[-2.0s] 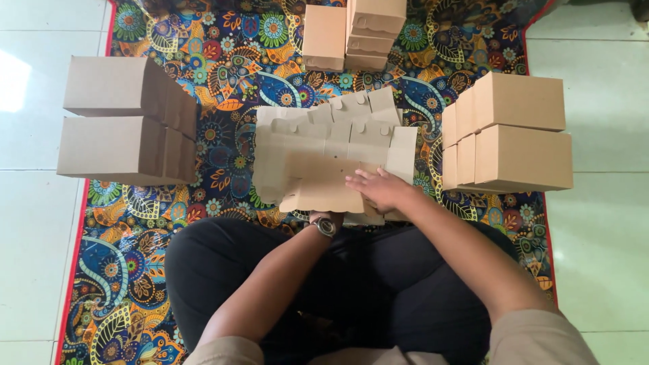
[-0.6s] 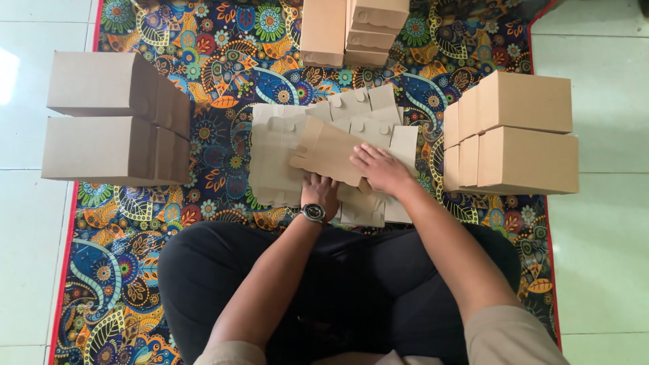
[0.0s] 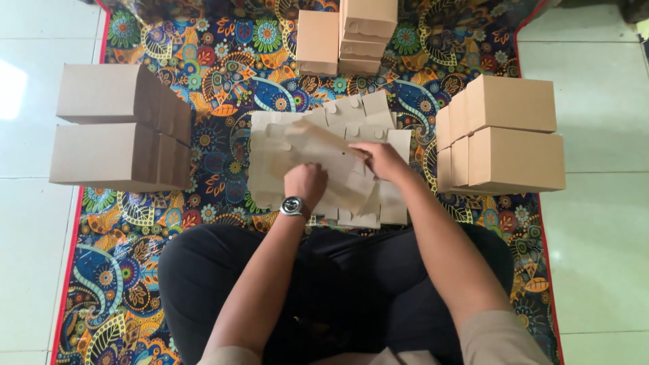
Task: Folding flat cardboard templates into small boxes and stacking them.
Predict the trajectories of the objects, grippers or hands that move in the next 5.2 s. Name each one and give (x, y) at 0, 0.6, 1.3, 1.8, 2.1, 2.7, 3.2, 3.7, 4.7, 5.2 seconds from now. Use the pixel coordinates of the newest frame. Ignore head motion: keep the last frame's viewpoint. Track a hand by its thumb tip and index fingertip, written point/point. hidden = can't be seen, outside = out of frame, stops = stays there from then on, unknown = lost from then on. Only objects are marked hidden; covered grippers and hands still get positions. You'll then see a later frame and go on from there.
brown cardboard box template: (327, 167) (323, 163) (326, 164) (333, 162) (332, 163) (332, 167) (338, 142) (336, 140) (332, 130) (332, 131)
left hand: (322, 178)/(316, 178) (308, 146)/(315, 139) (314, 156)/(313, 142) (313, 150)/(311, 142) (316, 146)/(312, 148) (322, 152)/(322, 148) (294, 150)/(271, 144) (281, 161)/(278, 166) (320, 159)/(315, 147) (298, 157)/(301, 147)
right hand: (368, 159)/(350, 146) (349, 168)/(342, 145) (340, 165)/(349, 140) (358, 147)/(364, 144) (354, 140)/(350, 130) (342, 142)/(343, 149) (389, 122)/(394, 109) (372, 187)/(385, 179) (348, 173)/(346, 154) (352, 182)/(345, 157)

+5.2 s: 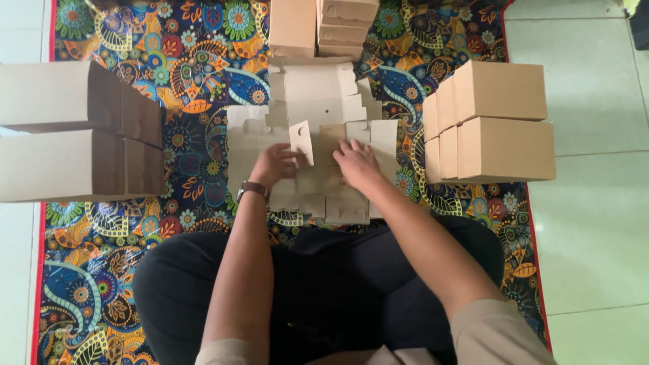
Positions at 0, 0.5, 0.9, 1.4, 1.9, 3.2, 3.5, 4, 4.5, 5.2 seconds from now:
brown cardboard box template: (319, 126) (316, 126) (316, 127) (321, 160) (321, 166) (328, 166) (323, 168) (325, 171) (323, 168) (323, 166)
left hand: (284, 155)/(287, 143) (294, 175)/(301, 155) (300, 166)/(300, 146) (302, 160)/(297, 151) (294, 167)/(286, 158) (301, 156)/(273, 139) (308, 155)/(292, 132) (315, 154)/(306, 139) (313, 131)/(307, 139) (299, 119)/(295, 104)
right hand: (342, 179)/(334, 153) (348, 183)/(335, 154) (327, 169)/(335, 150) (344, 155)/(351, 149) (353, 166)/(357, 156) (368, 148)/(379, 133) (349, 149)/(353, 128) (348, 150)/(340, 138) (349, 131)/(339, 126) (348, 117)/(347, 105)

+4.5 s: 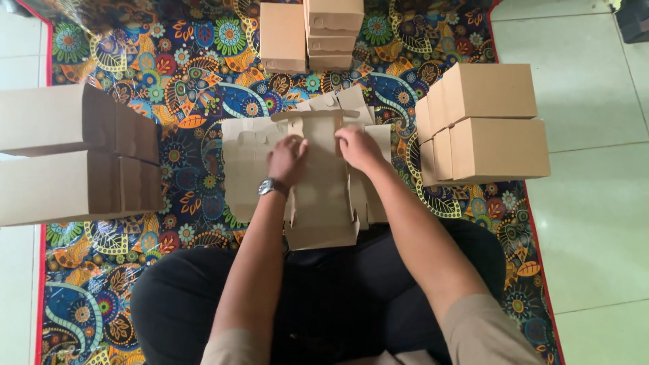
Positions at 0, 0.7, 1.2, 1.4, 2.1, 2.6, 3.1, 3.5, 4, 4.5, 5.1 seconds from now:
brown cardboard box template: (320, 178) (320, 176) (320, 175) (319, 175) (318, 175) (324, 164) (335, 164) (333, 161) (335, 146) stops
left hand: (309, 141)/(303, 150) (294, 130)/(289, 116) (275, 118)/(273, 112) (276, 120)/(280, 109) (289, 111)/(292, 119) (282, 106)/(265, 105) (295, 206)/(289, 200) (297, 187)/(293, 191) (300, 205)/(304, 192) (308, 180)/(307, 191) (312, 183)/(311, 192)
right hand: (344, 140)/(335, 135) (343, 126)/(341, 114) (347, 114)/(354, 102) (347, 110)/(348, 109) (338, 115)/(348, 121) (359, 92)/(392, 82) (324, 222)/(328, 219) (318, 211)/(321, 215) (321, 188)/(320, 189) stops

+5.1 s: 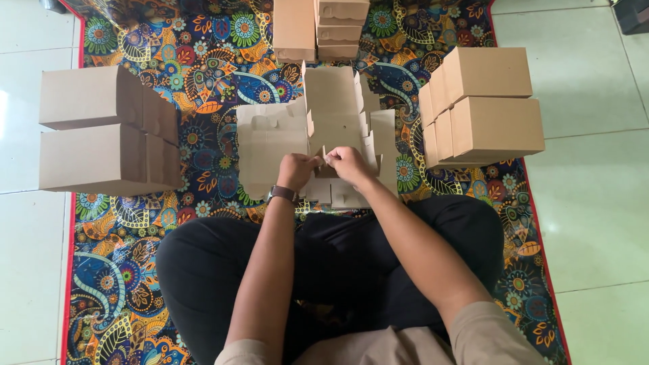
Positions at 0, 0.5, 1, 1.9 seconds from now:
right hand: (327, 159)/(325, 161) (326, 160)/(324, 162) (332, 172)/(320, 161) (328, 177)/(319, 177)

